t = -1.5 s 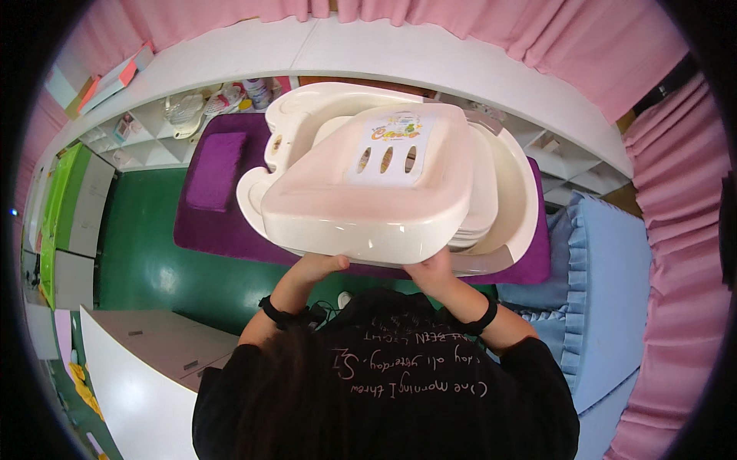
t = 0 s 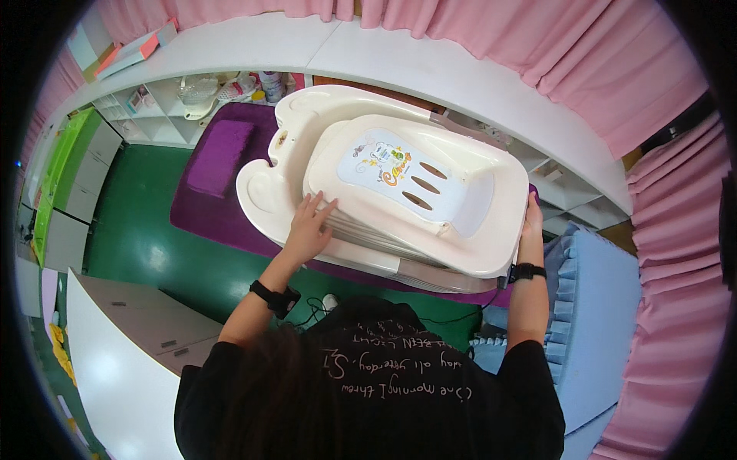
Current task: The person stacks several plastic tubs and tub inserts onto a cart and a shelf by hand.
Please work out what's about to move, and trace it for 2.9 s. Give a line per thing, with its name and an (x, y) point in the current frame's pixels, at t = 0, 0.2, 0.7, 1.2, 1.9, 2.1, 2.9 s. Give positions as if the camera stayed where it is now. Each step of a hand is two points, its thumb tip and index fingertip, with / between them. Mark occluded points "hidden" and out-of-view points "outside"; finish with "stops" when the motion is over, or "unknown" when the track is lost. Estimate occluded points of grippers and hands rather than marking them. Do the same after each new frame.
small white plastic tub with cartoon label: (417, 190) (407, 183) (397, 178) (397, 174) (361, 135) (361, 135) hidden
left hand: (327, 228)/(332, 202) (324, 232)/(332, 206) (314, 216)/(319, 185) (310, 216)/(321, 187) (321, 208)/(333, 200) (330, 190)/(340, 192) (443, 265)/(441, 270)
right hand: (529, 189)/(512, 183) (515, 172)/(506, 169) (460, 218)/(487, 196) (462, 212)/(483, 189) (490, 262)/(488, 254) (477, 275)/(475, 269) (435, 387)/(435, 382)

